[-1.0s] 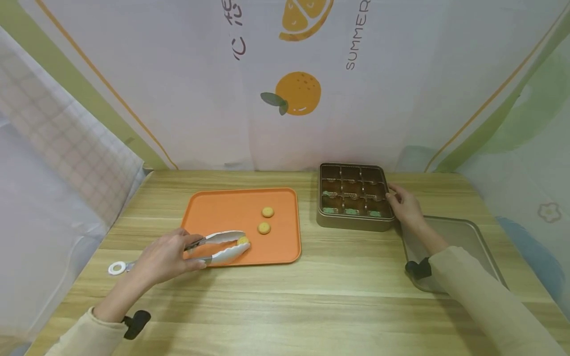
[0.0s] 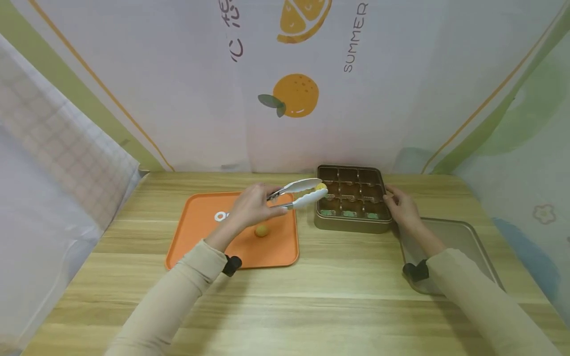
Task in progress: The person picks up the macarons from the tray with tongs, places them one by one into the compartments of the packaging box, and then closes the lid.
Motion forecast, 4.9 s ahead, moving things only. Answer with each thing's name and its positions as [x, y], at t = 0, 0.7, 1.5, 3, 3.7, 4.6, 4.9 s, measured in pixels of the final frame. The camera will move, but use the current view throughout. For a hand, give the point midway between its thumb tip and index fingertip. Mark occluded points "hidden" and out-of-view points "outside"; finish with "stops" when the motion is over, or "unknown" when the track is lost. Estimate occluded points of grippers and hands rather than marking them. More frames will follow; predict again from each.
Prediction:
metal tongs with white tips: [276, 203] [313, 196] [314, 197] [214, 244] [211, 246] [212, 246] [215, 241]
yellow macaron: [321, 187] [350, 186] hidden [347, 197] stops
left hand: [283, 200] [318, 195] [318, 197] [223, 242] [220, 249] [221, 245] [224, 239]

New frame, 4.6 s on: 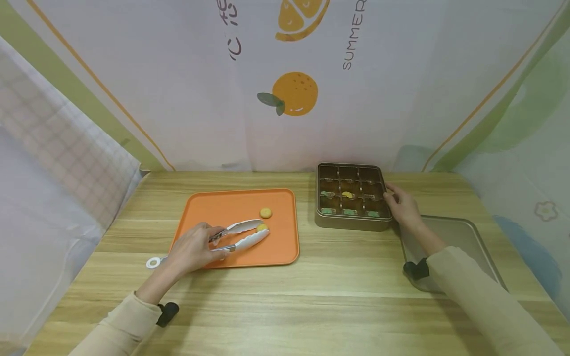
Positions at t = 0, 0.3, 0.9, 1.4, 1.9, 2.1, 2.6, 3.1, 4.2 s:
metal tongs with white tips: [212, 244] [215, 239] [273, 208] [317, 200] [335, 197] [337, 197] [338, 198] [324, 200] [235, 229]
yellow macaron: [262, 228] [266, 221] [319, 192] [360, 186] [371, 189] [372, 190] [370, 197] stops
left hand: [222, 243] [225, 238] [281, 210] [323, 197] [338, 197] [340, 198] [341, 200] [328, 200] [243, 226]

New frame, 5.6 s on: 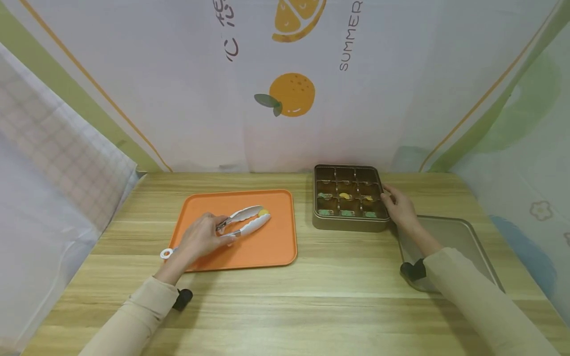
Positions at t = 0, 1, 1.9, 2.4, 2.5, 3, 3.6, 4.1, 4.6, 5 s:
metal tongs with white tips: [220, 231] [222, 229] [261, 199] [285, 185] [287, 184] [295, 183] [297, 183] [290, 188] [221, 203] [158, 228]
yellow macaron: [263, 213] [265, 209] [302, 178] [321, 168] [322, 168] [327, 170] hidden hidden [324, 181] [324, 181]
left hand: [226, 234] [229, 231] [269, 195] [291, 186] [292, 188] [296, 190] [297, 190] [295, 188] [230, 201] [164, 220]

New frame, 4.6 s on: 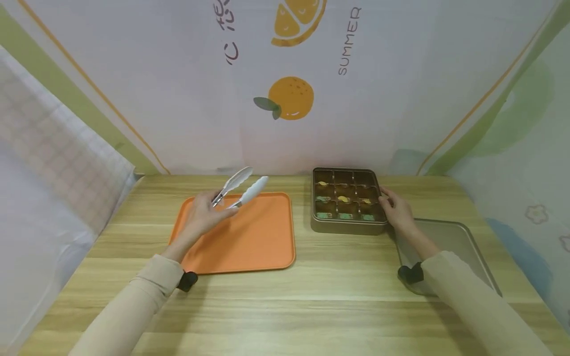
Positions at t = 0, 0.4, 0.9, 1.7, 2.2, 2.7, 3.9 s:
metal tongs with white tips: [220, 206] [156, 231] [122, 252] [119, 257] [118, 261] stops
left hand: [228, 204] [162, 223] [128, 246] [124, 253] [177, 210] [325, 230] [397, 246]
right hand: [378, 192] [378, 192] [378, 192] [378, 192] [400, 191] [459, 220] [486, 255]

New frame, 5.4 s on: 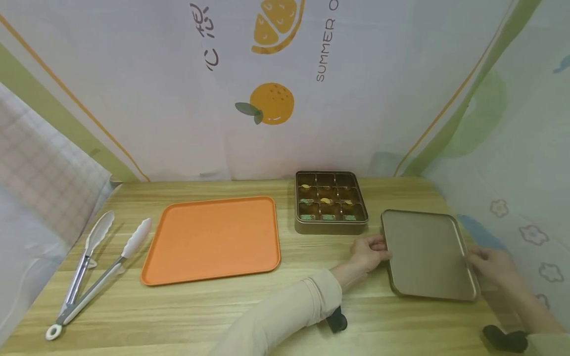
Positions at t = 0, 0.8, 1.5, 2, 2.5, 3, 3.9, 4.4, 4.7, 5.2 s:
square metal box lid: [427, 254] [417, 219] [387, 205] [357, 201] [342, 194] [337, 192] [332, 193] stops
left hand: [386, 248] [366, 223] [331, 199] [312, 194] [303, 191] [299, 188] unknown
right hand: [466, 253] [461, 219] [428, 205] [396, 204] [374, 192] [365, 191] [359, 192] stops

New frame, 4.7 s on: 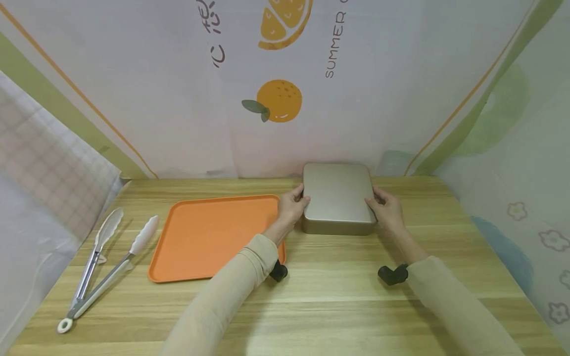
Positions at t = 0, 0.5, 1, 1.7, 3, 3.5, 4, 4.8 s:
left hand: [302, 190] [302, 190] [302, 191] [302, 191] [302, 168] stops
right hand: [367, 192] [366, 193] [366, 193] [367, 195] [365, 172] [365, 172] unknown

